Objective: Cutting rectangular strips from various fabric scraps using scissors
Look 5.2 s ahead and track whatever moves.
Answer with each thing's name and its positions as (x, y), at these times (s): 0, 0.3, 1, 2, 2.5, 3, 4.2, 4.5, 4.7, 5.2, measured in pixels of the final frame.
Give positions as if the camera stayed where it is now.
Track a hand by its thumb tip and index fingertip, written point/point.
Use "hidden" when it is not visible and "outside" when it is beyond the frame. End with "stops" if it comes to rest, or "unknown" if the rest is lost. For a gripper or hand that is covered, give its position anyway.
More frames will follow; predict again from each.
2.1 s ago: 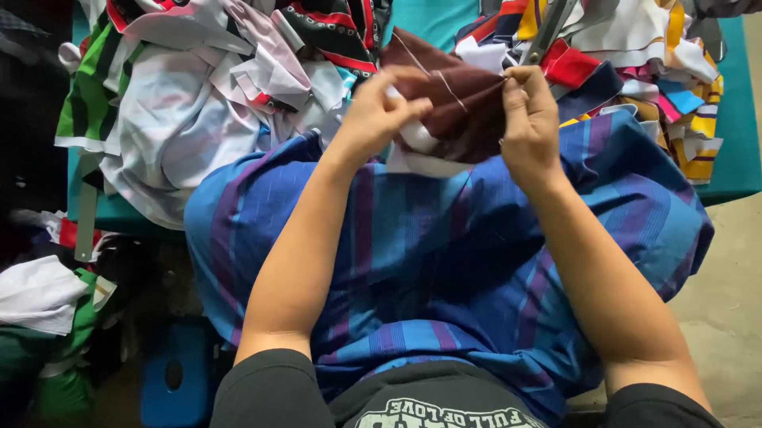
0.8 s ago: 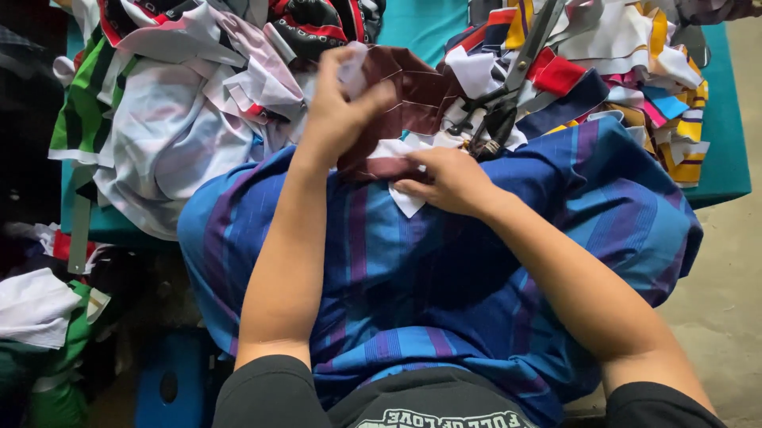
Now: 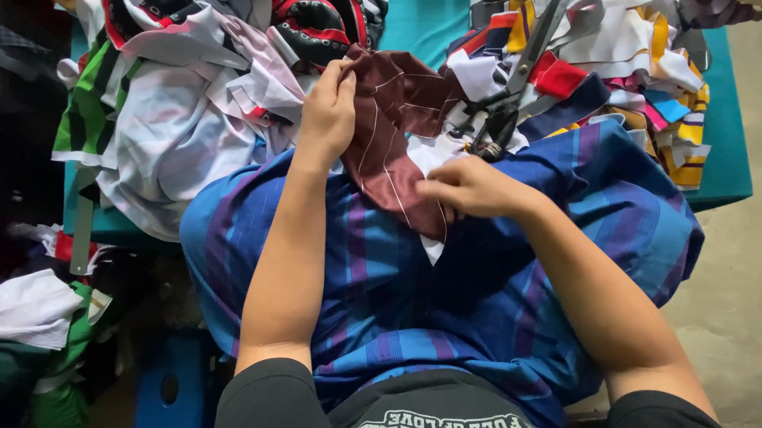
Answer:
maroon pinstriped fabric with white edge: (391, 125) (397, 125) (423, 120) (410, 158) (467, 124) (554, 69) (497, 89) (470, 113) (461, 118) (446, 103)
left hand: (349, 74)/(360, 75) (384, 101)/(345, 55) (363, 67)/(341, 15) (370, 136)/(404, 81) (386, 83)/(385, 90) (433, 157)/(436, 105) (405, 169)/(398, 136) (402, 132)/(383, 120) (379, 144)/(371, 123) (391, 101)/(373, 120)
right hand: (417, 191)/(449, 208) (419, 173)/(435, 182) (484, 105)/(493, 50) (435, 225)/(449, 232) (558, 118)/(542, 117) (666, 50)/(677, 30) (633, 68)/(627, 42) (552, 99)/(541, 86) (530, 131)/(519, 131) (500, 34)/(475, 40)

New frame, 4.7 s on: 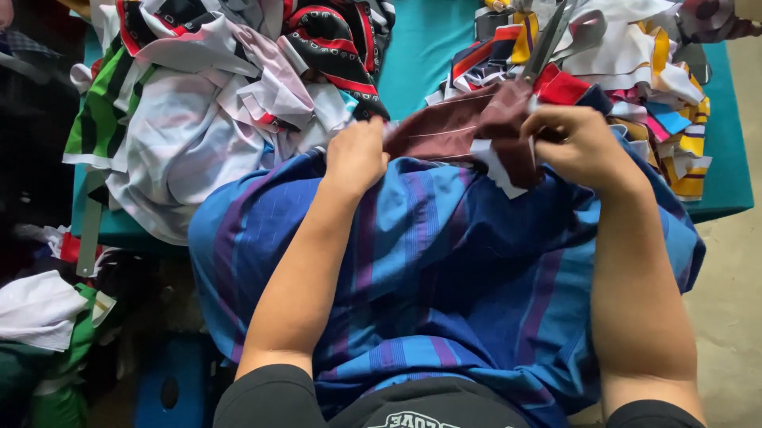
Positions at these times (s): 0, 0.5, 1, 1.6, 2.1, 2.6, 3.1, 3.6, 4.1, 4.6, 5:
maroon pinstriped fabric with white edge: (464, 128) (438, 113) (402, 94) (442, 125) (453, 132) (480, 129) (489, 126) (459, 116) (467, 127) (477, 129) (477, 129)
large black scissors with cloth-wrapped handle: (536, 62) (536, 62) (536, 62) (536, 62) (536, 62) (536, 62) (536, 62) (536, 62) (536, 62) (553, 64) (550, 68)
left hand: (384, 153)/(376, 132) (396, 111)/(379, 130) (430, 137)/(413, 85) (380, 223)/(390, 195) (417, 124)/(404, 117) (420, 69)/(400, 93) (429, 57)/(434, 69) (378, 76)/(376, 50) (437, 98)/(438, 100) (529, 81)/(498, 70) (525, 91)/(507, 90)
right hand: (532, 142)/(521, 142) (503, 48)/(478, 54) (441, 142)/(432, 134) (501, 212)/(483, 200) (478, 180)/(482, 161) (494, 133)/(496, 135) (528, 107)/(519, 106) (475, 156)/(478, 141) (474, 167)/(474, 158) (501, 137)/(500, 126) (581, 69)/(584, 69)

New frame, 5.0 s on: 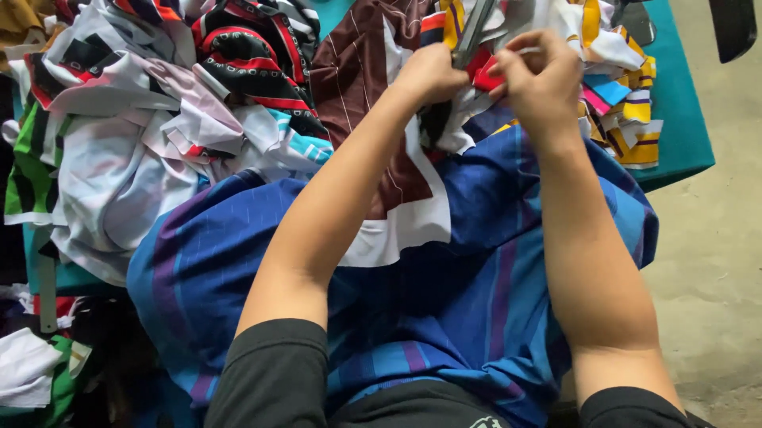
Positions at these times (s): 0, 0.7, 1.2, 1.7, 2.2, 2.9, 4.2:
maroon pinstriped fabric with white edge: (379, 131) (379, 131) (379, 131) (379, 131) (348, 127) (344, 123) (369, 97)
large black scissors with cloth-wrapped handle: (460, 59) (329, 131) (272, 140) (283, 152) (435, 72) (405, 92) (448, 95)
left hand: (463, 78)/(447, 79) (352, 29)/(357, 86) (268, 102)/(295, 132) (310, 112)/(327, 147) (401, 183)/(385, 174) (409, 184)/(421, 176) (351, 138)/(348, 112)
right hand: (500, 53)/(503, 52) (407, 138)/(397, 145) (373, 190)/(352, 180) (348, 226)/(326, 199) (421, 132)/(439, 86) (407, 146)/(437, 117) (452, 148)/(479, 113)

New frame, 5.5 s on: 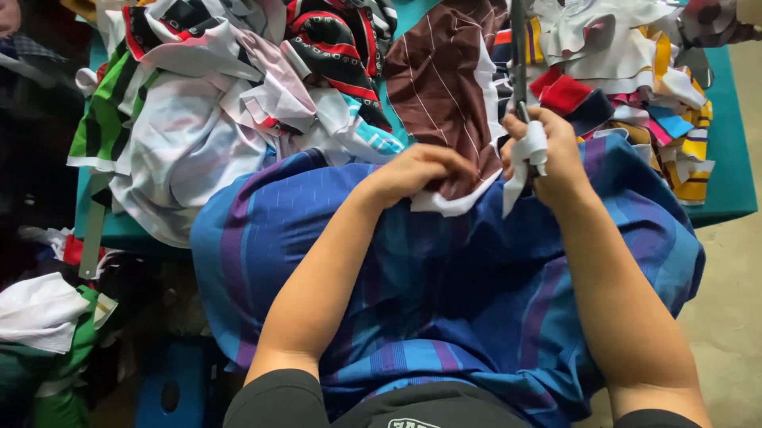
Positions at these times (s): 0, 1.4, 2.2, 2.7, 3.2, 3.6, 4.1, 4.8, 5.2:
maroon pinstriped fabric with white edge: (446, 101) (443, 77) (450, 64) (441, 56) (443, 59) (453, 56) stops
large black scissors with cloth-wrapped handle: (519, 89) (568, 84) (519, 86) (462, 164) (458, 177) (465, 171) (460, 168) stops
left hand: (441, 176)/(474, 174) (437, 120)/(457, 103) (425, 93)/(423, 57) (396, 69)/(394, 27) (381, 51)/(379, 24) (416, 81)/(405, 34) (439, 101)/(427, 40) (443, 114)/(432, 41) (417, 63)/(427, 40)
right hand: (503, 119)/(509, 119) (493, 125)/(533, 104) (513, 124)/(513, 127) (510, 219)/(474, 179) (524, 234)/(455, 193) (521, 227)/(457, 185) (487, 232)/(453, 181) (462, 233)/(458, 179) (464, 234)/(458, 181)

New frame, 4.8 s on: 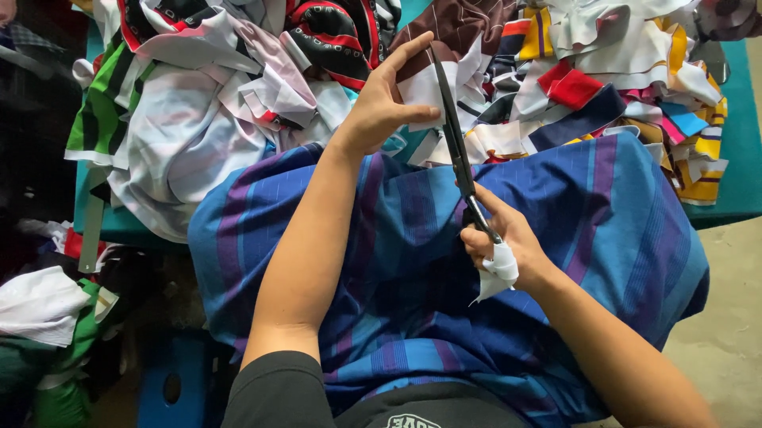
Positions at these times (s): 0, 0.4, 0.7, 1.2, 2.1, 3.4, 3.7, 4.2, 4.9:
left hand: (443, 113)/(432, 36) (417, 59)/(428, 35) (424, 85)/(425, 40) (444, 115)/(434, 36) (449, 120)/(437, 38) (449, 115)/(436, 36) (452, 116)/(436, 39) (441, 94)/(434, 36) (448, 118)/(433, 36)
right hand: (461, 236)/(458, 180) (463, 237)/(458, 182) (464, 243)/(459, 184) (475, 234)/(458, 184) (471, 225)/(463, 180) (477, 234)/(462, 180) (472, 225)/(466, 178) (465, 234)/(464, 178) (471, 234)/(465, 180)

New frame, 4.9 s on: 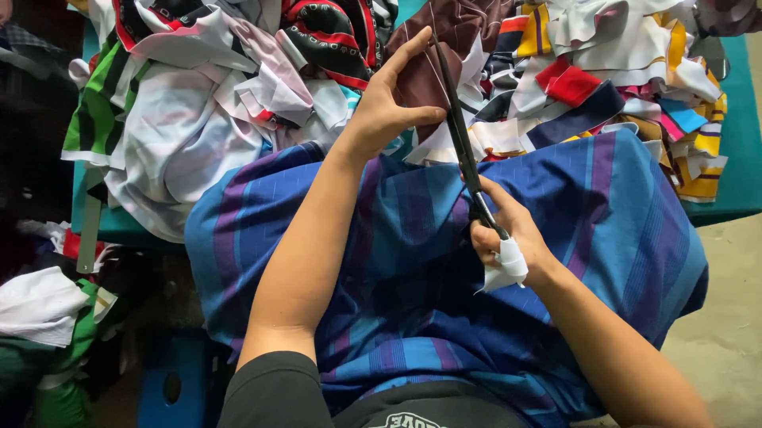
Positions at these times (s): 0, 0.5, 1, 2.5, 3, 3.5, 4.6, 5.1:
left hand: (446, 116)/(430, 34) (446, 119)/(432, 34) (428, 86)/(427, 40) (432, 92)/(430, 39) (445, 115)/(434, 35) (425, 78)/(426, 33) (423, 76)/(420, 30) (442, 111)/(432, 32)

